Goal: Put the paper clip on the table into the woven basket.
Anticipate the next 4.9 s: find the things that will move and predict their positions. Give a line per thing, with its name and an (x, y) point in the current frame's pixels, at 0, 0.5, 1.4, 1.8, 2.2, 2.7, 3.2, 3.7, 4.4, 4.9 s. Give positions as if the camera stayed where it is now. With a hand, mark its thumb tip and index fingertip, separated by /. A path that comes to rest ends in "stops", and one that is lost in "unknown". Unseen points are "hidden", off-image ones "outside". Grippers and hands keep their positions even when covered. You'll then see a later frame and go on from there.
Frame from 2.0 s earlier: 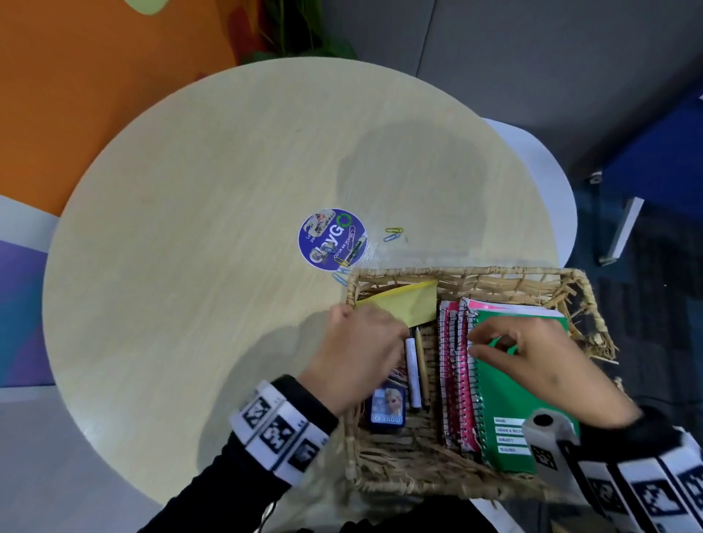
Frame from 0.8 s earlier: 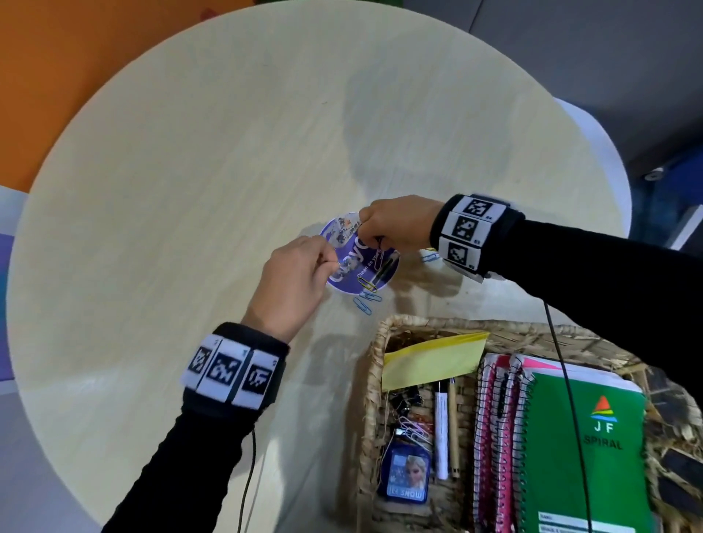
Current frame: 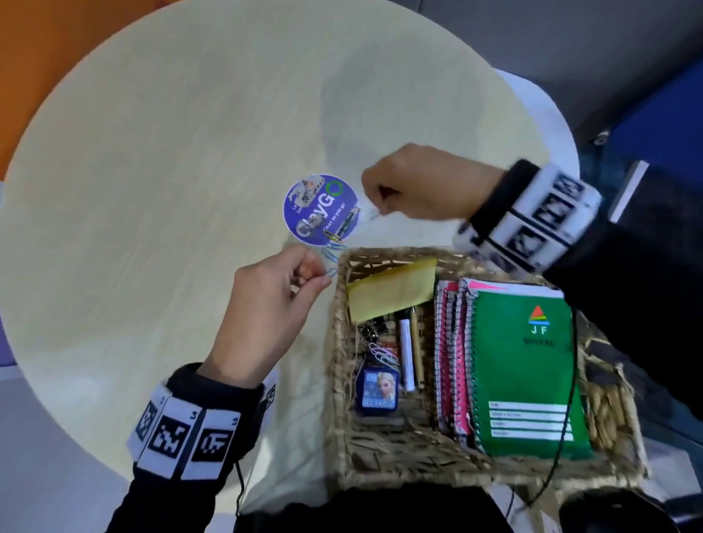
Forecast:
white paper clip: (375, 214) (382, 331) hidden hidden hidden hidden hidden hidden hidden hidden
yellow paper clip: (333, 237) (333, 237) (333, 237) (333, 237) (325, 236) (311, 235) (372, 340) hidden hidden hidden
yellow paper clip: (345, 224) (345, 224) (345, 224) (345, 224) (349, 220) (356, 213) (381, 329) hidden hidden hidden
left hand: (327, 279)/(325, 282) (356, 361)/(376, 360) (313, 225)/(319, 221) (326, 235)/(329, 236) (320, 226)/(320, 227) (300, 241)/(305, 238) (364, 344)/(370, 341) (380, 383)/(375, 375) (317, 254)/(321, 249) (329, 263)/(328, 263)
right hand: (392, 215)/(385, 220) (397, 337)/(395, 333) (453, 210)/(451, 207) (384, 181)/(378, 183) (350, 217)/(345, 217) (364, 210)/(363, 206) (397, 333)/(395, 331) (440, 340)/(443, 341) (444, 206)/(440, 207) (386, 191)/(386, 196)

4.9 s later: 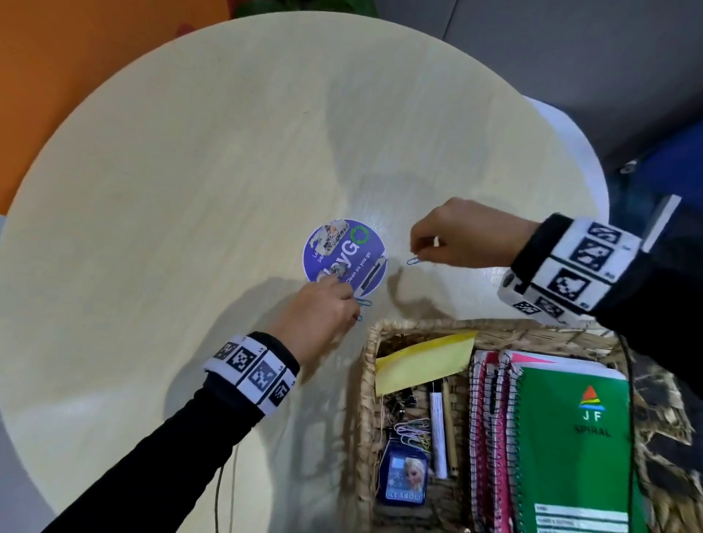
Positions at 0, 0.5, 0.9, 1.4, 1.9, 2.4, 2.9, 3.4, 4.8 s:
blue paper clip: (357, 315) (330, 333) (300, 353) (380, 402) hidden hidden hidden hidden hidden
blue paper clip: (364, 302) hidden hidden hidden (414, 403) hidden hidden hidden hidden
blue paper clip: (414, 260) (414, 260) (414, 260) (414, 260) (414, 260) (414, 260) (414, 260) (414, 260) (437, 446)
yellow paper clip: (420, 251) (420, 251) (420, 251) (420, 251) (420, 251) (420, 251) (420, 251) (420, 251) (484, 420)
left hand: (351, 319)/(349, 319) (336, 304)/(333, 309) (294, 359)/(295, 363) (367, 402)/(367, 402) (393, 462)/(413, 461) (416, 475)/(409, 452) (394, 242)/(398, 240) (412, 252)/(404, 258) (424, 451)/(430, 452)
right hand: (421, 249)/(419, 254) (356, 295)/(368, 291) (353, 294)/(350, 285) (418, 348)/(413, 352) (431, 417)/(435, 416) (499, 470)/(490, 458) (513, 231)/(501, 231) (447, 232)/(447, 237) (485, 422)/(492, 417)

